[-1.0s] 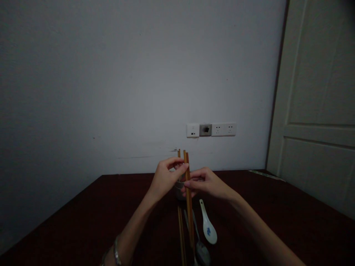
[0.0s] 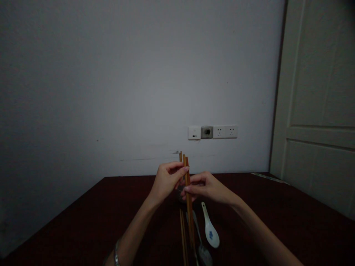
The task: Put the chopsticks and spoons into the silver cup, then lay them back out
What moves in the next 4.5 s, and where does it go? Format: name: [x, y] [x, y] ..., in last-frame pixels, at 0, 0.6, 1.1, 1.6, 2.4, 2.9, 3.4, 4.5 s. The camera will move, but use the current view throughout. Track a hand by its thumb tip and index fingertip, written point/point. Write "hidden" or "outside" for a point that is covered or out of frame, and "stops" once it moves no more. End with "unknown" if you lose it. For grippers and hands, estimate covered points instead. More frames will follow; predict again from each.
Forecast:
pair of wooden chopsticks: [189, 202] [189, 201] [190, 202] [190, 202] [192, 206] [196, 207] [196, 209] [185, 203]
left hand: [189, 167]/[188, 170] [190, 168]/[189, 171] [191, 170]/[189, 173] [190, 170]/[189, 172] [197, 178]/[198, 181] [199, 181]/[201, 185] [198, 180]/[200, 184] [187, 173]/[190, 177]
right hand: [187, 189]/[182, 193] [187, 189]/[182, 193] [188, 187]/[181, 190] [188, 188]/[182, 191] [203, 168]/[198, 161] [199, 172]/[196, 171] [196, 173]/[193, 172] [194, 170]/[190, 166]

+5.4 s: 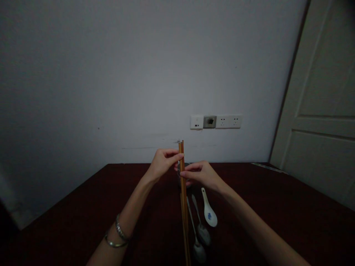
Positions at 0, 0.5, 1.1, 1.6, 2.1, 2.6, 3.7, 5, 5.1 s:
pair of wooden chopsticks: [183, 185] [188, 179] [186, 145] [186, 153] [186, 158] stops
left hand: [184, 155]/[184, 160] [169, 151]/[173, 154] [161, 170]/[163, 173] stops
right hand: [182, 175]/[180, 175] [187, 167]/[186, 167] [185, 138]/[186, 138] [185, 145]/[186, 146] [184, 152]/[186, 154] [183, 156]/[185, 158] [184, 160]/[185, 159] stops

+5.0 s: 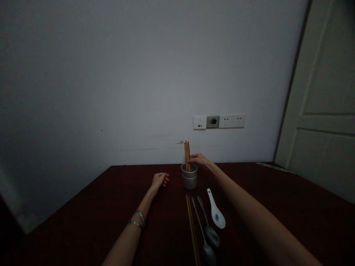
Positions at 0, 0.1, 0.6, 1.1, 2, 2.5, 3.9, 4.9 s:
pair of wooden chopsticks: [192, 229] [192, 229] [192, 229] [192, 229] [192, 229] [192, 229] [195, 205] [197, 182]
left hand: [166, 173]/[169, 176] [166, 173]/[169, 176] [166, 174]/[169, 176] [166, 174]/[169, 177] [168, 177]/[170, 179] [188, 201]/[182, 209] [196, 167]/[193, 173] [196, 158]/[193, 162]
right hand: [187, 162]/[188, 161] [188, 162]/[188, 161] [188, 162]/[187, 160] [189, 162]/[188, 159] [222, 171]/[221, 173] [220, 174]/[219, 175] [219, 174]/[217, 176] [200, 173]/[194, 169]

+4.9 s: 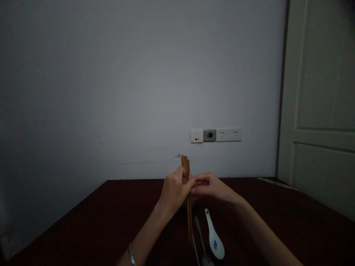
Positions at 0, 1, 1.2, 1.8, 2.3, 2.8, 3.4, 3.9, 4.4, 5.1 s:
pair of wooden chopsticks: [190, 202] [193, 207] [192, 205] [192, 205] [193, 206] [196, 208] [198, 210] [196, 212] [185, 206] [185, 204]
left hand: [190, 176]/[187, 180] [191, 170]/[190, 170] [193, 170]/[192, 170] [194, 172]/[193, 172] [192, 171]/[192, 174] [198, 177]/[199, 180] [201, 181]/[203, 183] [199, 181]/[203, 182] [185, 171]/[185, 177] [184, 172]/[186, 173]
right hand: [193, 193]/[187, 188] [191, 191]/[186, 192] [192, 191]/[187, 192] [192, 189]/[186, 190] [192, 190]/[186, 190] [203, 169]/[198, 164] [200, 172]/[196, 169] [200, 174]/[196, 162] [184, 191]/[179, 188] [184, 188]/[181, 187]

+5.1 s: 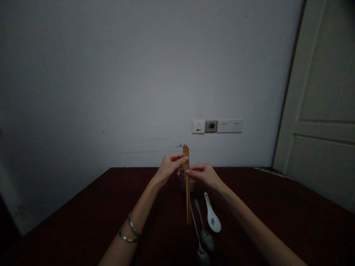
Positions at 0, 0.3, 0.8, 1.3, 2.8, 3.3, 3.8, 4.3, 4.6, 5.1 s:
pair of wooden chopsticks: [188, 186] [196, 155] [191, 154] [191, 161] stops
left hand: [188, 158]/[189, 160] [171, 159]/[173, 160] [166, 174]/[168, 177] [165, 176]/[167, 178] [165, 177]/[168, 179] [166, 178]/[169, 179] [168, 180]/[170, 182] [189, 214]/[190, 211] [194, 230]/[199, 227] [195, 235]/[198, 232]
right hand: [187, 172]/[184, 172] [195, 146]/[196, 147] [191, 145]/[192, 145] [189, 155]/[190, 156] [196, 161]/[197, 160] [219, 178]/[218, 178] [218, 180]/[218, 180] stops

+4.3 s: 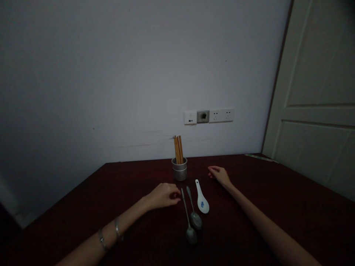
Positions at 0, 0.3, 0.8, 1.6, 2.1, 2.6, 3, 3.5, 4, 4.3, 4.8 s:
long thin-handled metal spoon: [188, 218] [188, 218] [188, 218] [184, 187] [174, 160] [173, 158] [171, 141] [174, 151] [175, 156] stops
left hand: [179, 200]/[181, 197] [183, 213]/[188, 211] [184, 218]/[187, 215] [181, 190]/[185, 190] [175, 158]/[174, 159] [174, 153]/[173, 154] [171, 136]/[171, 137] [173, 147]/[173, 148] [174, 152]/[174, 154] stops

